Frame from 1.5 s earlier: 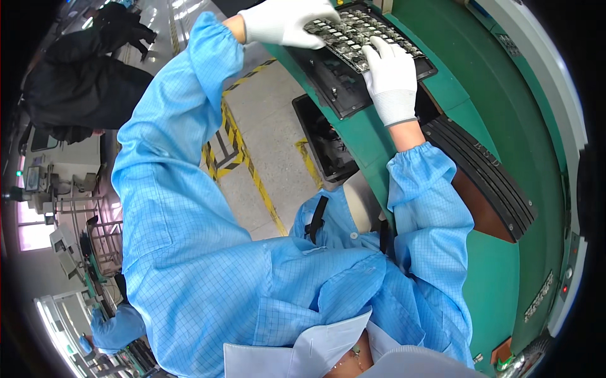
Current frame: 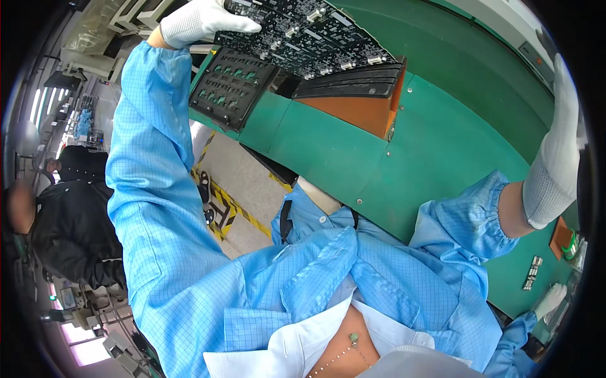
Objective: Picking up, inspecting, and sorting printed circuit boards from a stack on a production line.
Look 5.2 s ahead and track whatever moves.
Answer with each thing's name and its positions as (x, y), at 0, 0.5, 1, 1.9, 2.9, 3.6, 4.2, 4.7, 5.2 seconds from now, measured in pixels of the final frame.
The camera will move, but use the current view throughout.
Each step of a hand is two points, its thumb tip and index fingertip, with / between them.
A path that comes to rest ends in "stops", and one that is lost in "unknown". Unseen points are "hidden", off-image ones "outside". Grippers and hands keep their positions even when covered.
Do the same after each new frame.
black printed circuit board panel: (301, 34) (309, 34) (311, 40) (289, 41) (359, 31) (294, 31) (236, 135) (247, 97) (275, 122)
left hand: (260, 29)/(266, 9) (262, 20)/(264, 6) (251, 23)/(265, 4) (252, 36)/(270, 11) (205, 150)/(209, 131) (232, 150)/(254, 137) (185, 140)/(197, 145) (199, 136)/(209, 125) (218, 139)/(241, 117)
right hand: (524, 80)/(528, 54) (515, 47)/(508, 20) (494, 42)/(488, 10) outside outside outside (308, 146)/(267, 138) (349, 63)/(324, 12) (327, 73)/(339, 73)

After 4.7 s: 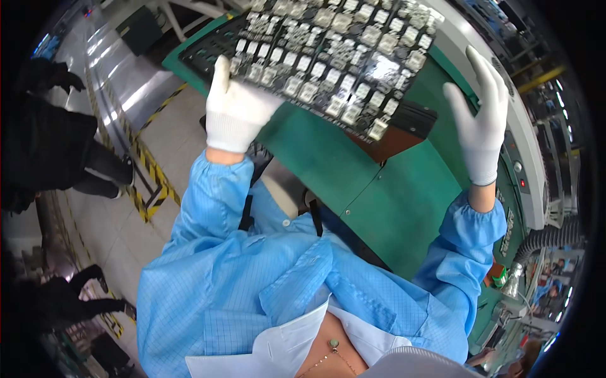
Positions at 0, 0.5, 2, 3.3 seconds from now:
black printed circuit board panel: (333, 52) (367, 86) (401, 116) (445, 121)
left hand: (236, 63)/(275, 54) (265, 75)/(306, 67) (319, 152)/(327, 146) (407, 55)/(418, 71)
right hand: (458, 84)/(468, 54) (450, 82)/(442, 84) (447, 81)/(436, 65) (481, 162)/(487, 149)

